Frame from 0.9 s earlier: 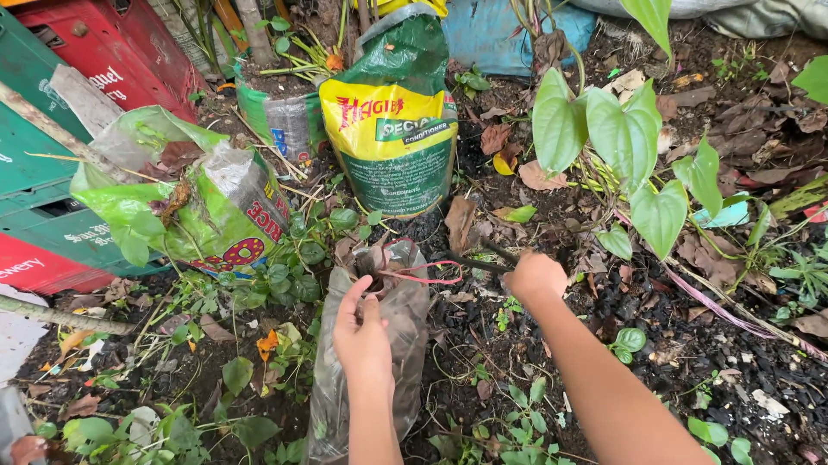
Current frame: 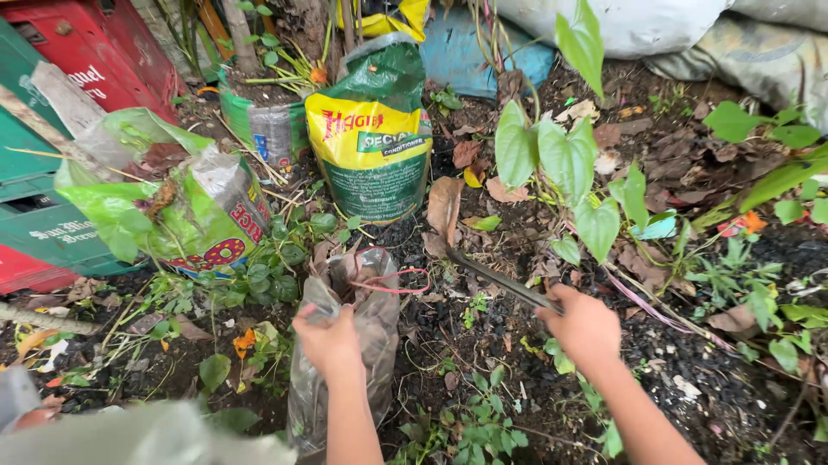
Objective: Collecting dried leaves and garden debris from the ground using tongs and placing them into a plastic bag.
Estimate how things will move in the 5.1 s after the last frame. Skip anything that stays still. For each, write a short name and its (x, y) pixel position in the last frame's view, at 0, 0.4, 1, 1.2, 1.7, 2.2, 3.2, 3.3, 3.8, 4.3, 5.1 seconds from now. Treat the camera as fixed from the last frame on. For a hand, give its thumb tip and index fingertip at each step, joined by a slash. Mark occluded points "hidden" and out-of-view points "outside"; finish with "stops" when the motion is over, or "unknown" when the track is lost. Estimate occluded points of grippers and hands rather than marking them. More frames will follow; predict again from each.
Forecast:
metal tongs: (505, 282) (507, 296) (432, 367) (415, 349) (458, 364) (534, 342) (450, 360) (451, 360) (448, 365) (461, 367) (459, 376)
clear plastic bag of debris: (349, 342) (359, 354) (358, 377) (351, 382) (370, 381) (371, 379) (359, 378) (360, 380) (359, 382) (358, 378) (368, 379)
large brown dried leaf: (444, 209) (400, 214) (354, 310) (349, 304) (342, 315) (342, 315) (342, 305) stops
left hand: (349, 305)/(317, 304) (332, 325)/(328, 325) (351, 354)/(350, 351) (355, 360)/(355, 360) (373, 364)/(355, 370) (364, 356)/(353, 369) (378, 350)/(362, 358) (387, 345)/(372, 355) (380, 370)/(367, 370) (388, 364)/(377, 361) (351, 344)/(313, 349)
right hand: (537, 310)/(551, 302) (581, 327)/(595, 307) (485, 343)/(488, 328) (454, 315)/(473, 306) (535, 333)/(552, 329) (630, 364)/(643, 370) (509, 375)/(518, 372) (506, 376)/(516, 371) (507, 381)/(518, 374) (521, 383)/(536, 378) (511, 394)/(523, 373)

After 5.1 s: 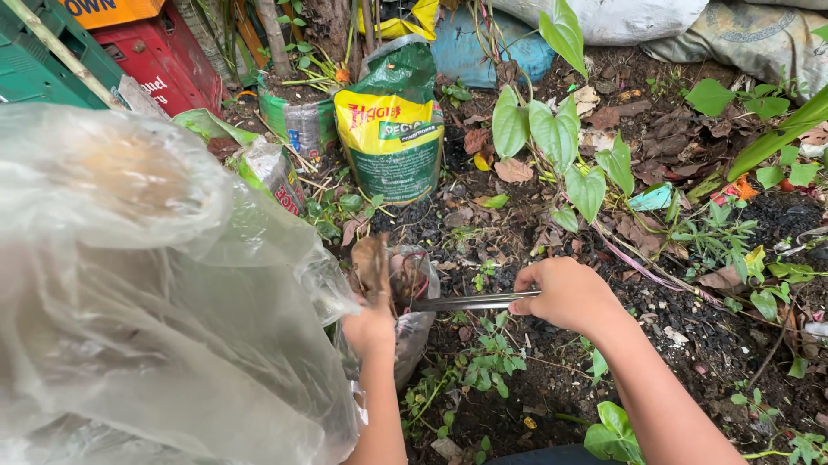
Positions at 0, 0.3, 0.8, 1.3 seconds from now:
metal tongs: (472, 302) (474, 303) (494, 272) (445, 309)
left hand: (384, 294)/(352, 299) (352, 300)/(324, 292) (344, 291)/(316, 280) (352, 295)/(345, 286)
right hand: (513, 313)/(523, 299) (516, 311)/(525, 296) (544, 286)/(560, 283) (488, 320)/(495, 312)

